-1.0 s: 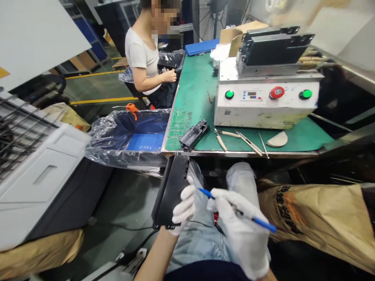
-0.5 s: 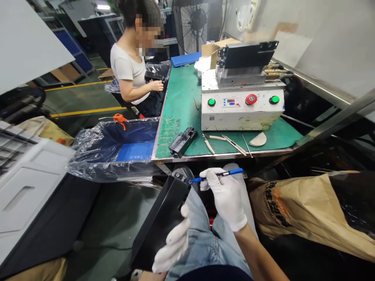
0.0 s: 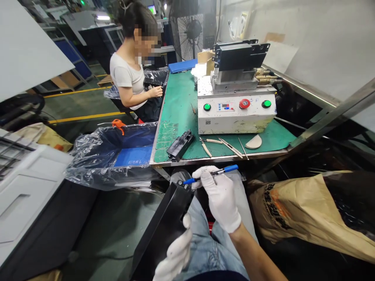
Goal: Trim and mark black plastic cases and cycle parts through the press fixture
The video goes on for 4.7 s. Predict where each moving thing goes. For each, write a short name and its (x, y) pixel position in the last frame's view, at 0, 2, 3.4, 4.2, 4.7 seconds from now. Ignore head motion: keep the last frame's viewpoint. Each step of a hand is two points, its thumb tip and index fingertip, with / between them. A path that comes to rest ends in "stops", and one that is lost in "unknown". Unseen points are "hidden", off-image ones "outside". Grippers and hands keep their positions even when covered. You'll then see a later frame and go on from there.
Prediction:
blue marker pen: (211, 174) (228, 199) (205, 234) (192, 247) (182, 255)
black plastic case: (180, 145) (182, 147) (169, 177) (157, 181) (161, 182)
right hand: (202, 169)/(194, 176) (218, 193)/(207, 191) (200, 227)/(191, 220) (184, 237)/(173, 229) (175, 245)/(164, 236)

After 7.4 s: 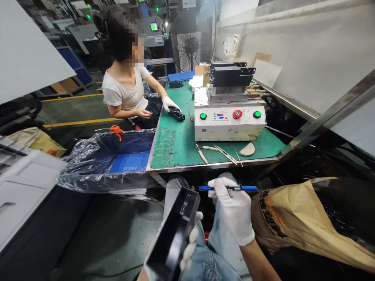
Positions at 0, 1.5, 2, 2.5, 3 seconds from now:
blue marker pen: (229, 188) (206, 190) (208, 197) (213, 203) (206, 206)
black plastic case: (174, 233) (187, 228) (184, 234) (184, 232) (183, 229)
left hand: (178, 209)/(189, 210) (193, 249)/(192, 225) (194, 247)/(192, 224) (196, 243)/(192, 221) (198, 232)/(193, 215)
right hand: (215, 179)/(208, 185) (198, 185)/(193, 193) (196, 192)/(193, 202) (199, 197)/(196, 207) (195, 201)/(192, 207)

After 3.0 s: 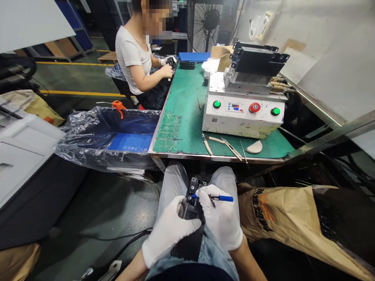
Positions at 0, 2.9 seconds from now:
black plastic case: (190, 219) (187, 103)
black plastic case: (260, 62) (271, 52)
black plastic case: (255, 48) (273, 39)
left hand: (199, 220)/(194, 203) (259, 57)/(257, 53)
right hand: (200, 191)/(196, 196) (258, 66)/(261, 50)

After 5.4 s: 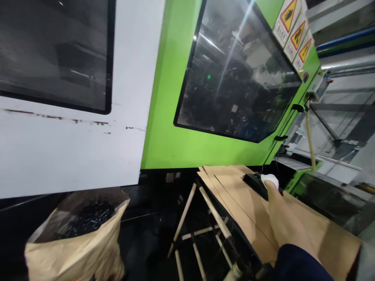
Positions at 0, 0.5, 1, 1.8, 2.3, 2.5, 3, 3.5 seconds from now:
black plastic case: (256, 185) (212, 232) hidden hidden hidden hidden hidden hidden

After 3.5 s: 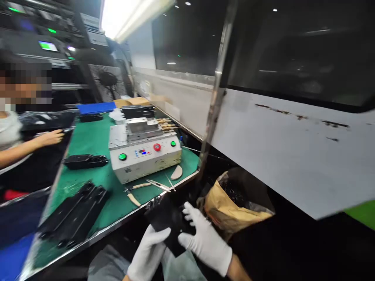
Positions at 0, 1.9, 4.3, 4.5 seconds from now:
black plastic case: (169, 222) (143, 125) stops
left hand: (170, 231)/(172, 211) (132, 117)/(134, 117) unknown
right hand: (182, 227)/(189, 198) (121, 88)/(133, 99) (131, 108)/(133, 106) unknown

